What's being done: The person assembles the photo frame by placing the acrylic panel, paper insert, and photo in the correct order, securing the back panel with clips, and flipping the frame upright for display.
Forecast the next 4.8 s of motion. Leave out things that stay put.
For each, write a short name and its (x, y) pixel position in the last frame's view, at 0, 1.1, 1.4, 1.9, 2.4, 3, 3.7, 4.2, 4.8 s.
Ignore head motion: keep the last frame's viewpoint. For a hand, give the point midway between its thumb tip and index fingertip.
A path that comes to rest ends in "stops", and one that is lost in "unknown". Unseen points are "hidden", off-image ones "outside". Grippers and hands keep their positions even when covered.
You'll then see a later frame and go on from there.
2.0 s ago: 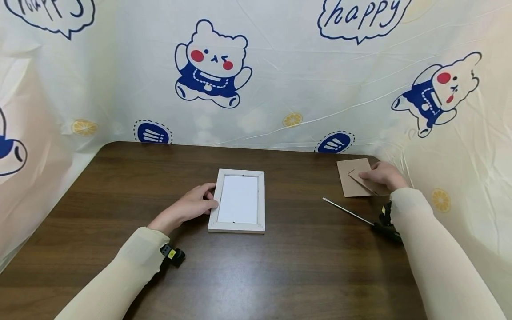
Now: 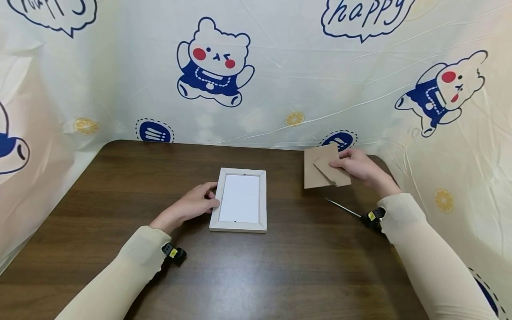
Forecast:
brown cardboard back panel with stand: (324, 167) (273, 181) (267, 183) (255, 189) (247, 193) (242, 194) stops
right hand: (325, 161) (276, 175) (269, 177) (257, 181) (249, 186) stops

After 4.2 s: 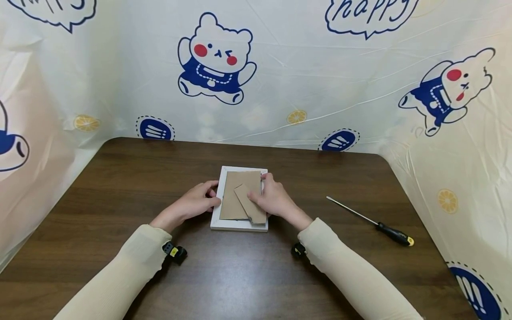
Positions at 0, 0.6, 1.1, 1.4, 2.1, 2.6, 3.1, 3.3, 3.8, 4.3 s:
right hand: (248, 185) (248, 186) (249, 185) (248, 187) (245, 188) (247, 188) (300, 185) (326, 192) (369, 218) (375, 229)

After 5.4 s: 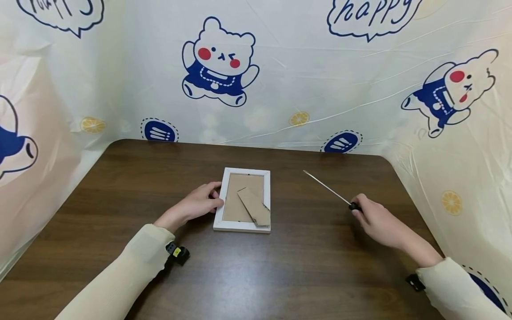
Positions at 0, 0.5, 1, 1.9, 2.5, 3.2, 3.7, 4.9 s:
screwdriver with black and yellow handle: (345, 201) (315, 192) (302, 186) (289, 182) (288, 181) (283, 177) (281, 180) (274, 191)
right hand: (345, 209) (311, 197) (298, 191) (285, 185) (284, 183) (277, 180) (273, 183) (273, 200)

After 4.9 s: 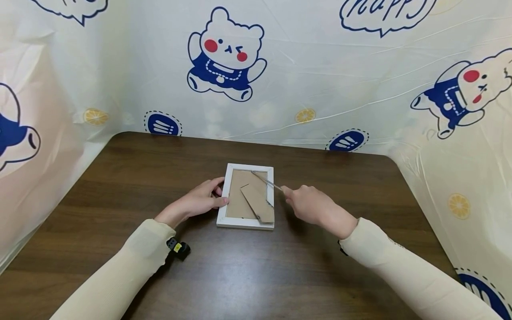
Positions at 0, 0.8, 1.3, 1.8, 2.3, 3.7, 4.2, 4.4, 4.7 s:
screwdriver with black and yellow handle: (281, 189) (279, 193) (278, 194) (283, 192) (281, 193) (265, 207) (260, 212) stops
right hand: (278, 198) (277, 201) (275, 203) (277, 199) (275, 198) (266, 207) (259, 219) stops

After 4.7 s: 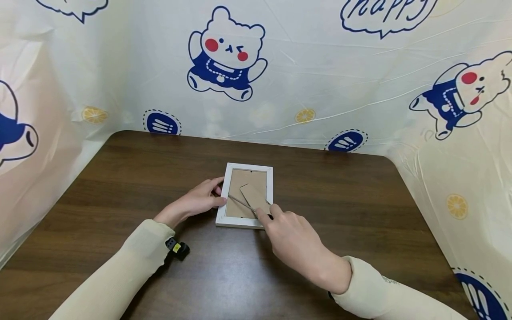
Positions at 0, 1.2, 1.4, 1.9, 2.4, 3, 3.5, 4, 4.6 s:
screwdriver with black and yellow handle: (258, 212) (265, 196) (268, 195) (269, 199) (256, 204) (257, 204) (265, 200) (271, 200) (258, 183)
right hand: (259, 219) (252, 200) (255, 198) (256, 201) (257, 214) (257, 215) (253, 203) (259, 201) (251, 186)

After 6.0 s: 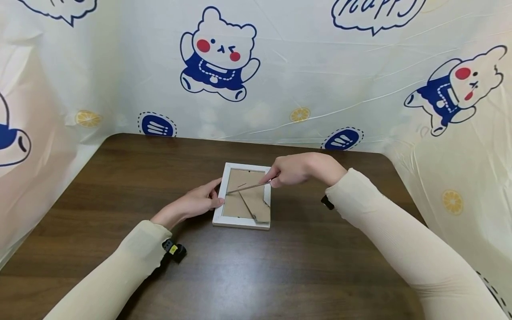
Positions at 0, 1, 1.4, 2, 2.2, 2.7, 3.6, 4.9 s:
screwdriver with black and yellow handle: (266, 183) (272, 189) (275, 192) (276, 197) (276, 198) (276, 199) (278, 195) (287, 199)
right hand: (258, 185) (262, 191) (264, 194) (266, 200) (266, 201) (267, 202) (268, 198) (281, 202)

